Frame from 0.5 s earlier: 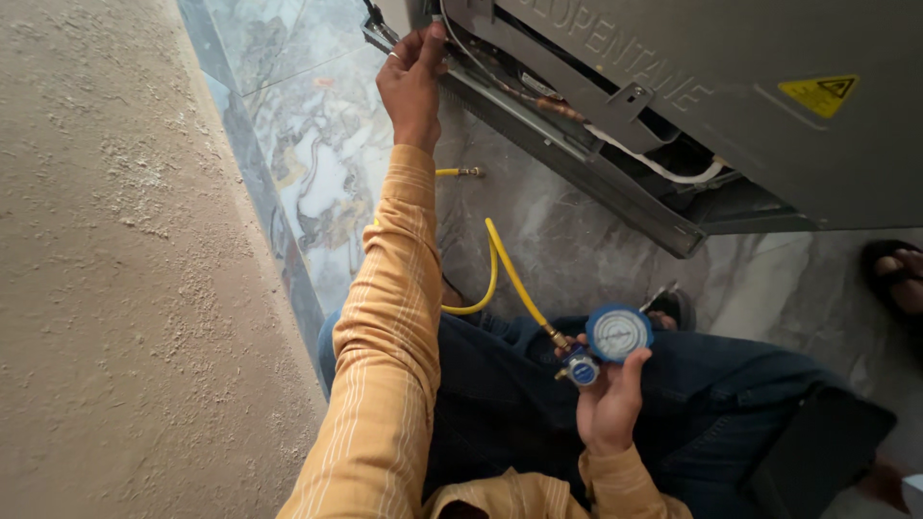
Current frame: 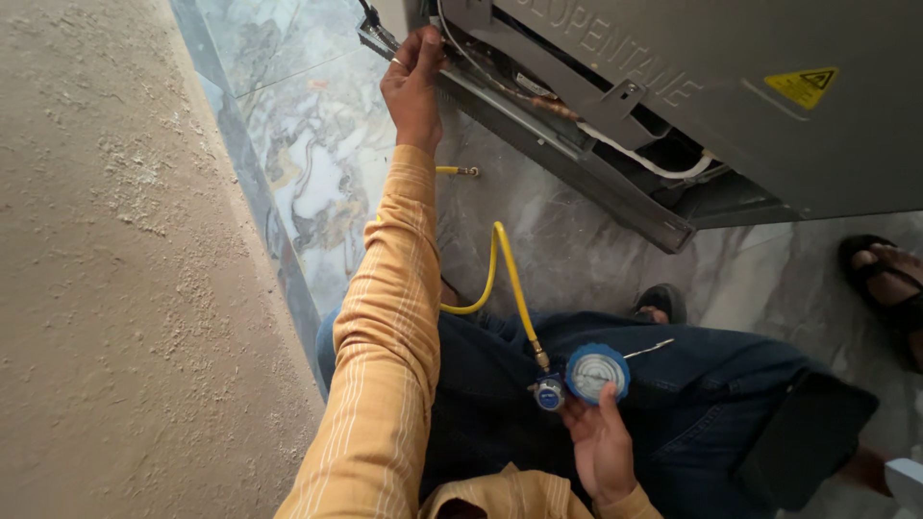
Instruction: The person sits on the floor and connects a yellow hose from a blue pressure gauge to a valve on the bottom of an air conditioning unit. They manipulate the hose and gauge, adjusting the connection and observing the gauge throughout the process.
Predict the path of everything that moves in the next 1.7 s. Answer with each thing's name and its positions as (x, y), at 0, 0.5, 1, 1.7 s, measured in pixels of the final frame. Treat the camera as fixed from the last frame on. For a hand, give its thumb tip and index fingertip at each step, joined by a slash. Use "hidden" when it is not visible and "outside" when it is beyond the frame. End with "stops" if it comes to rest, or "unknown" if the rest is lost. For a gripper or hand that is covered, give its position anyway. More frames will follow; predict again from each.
blue pressure gauge: (594, 376) (596, 383) (598, 382) (602, 342)
right hand: (613, 382)/(572, 370) (614, 388)/(569, 379) (610, 390)/(573, 382) (620, 365)/(600, 334)

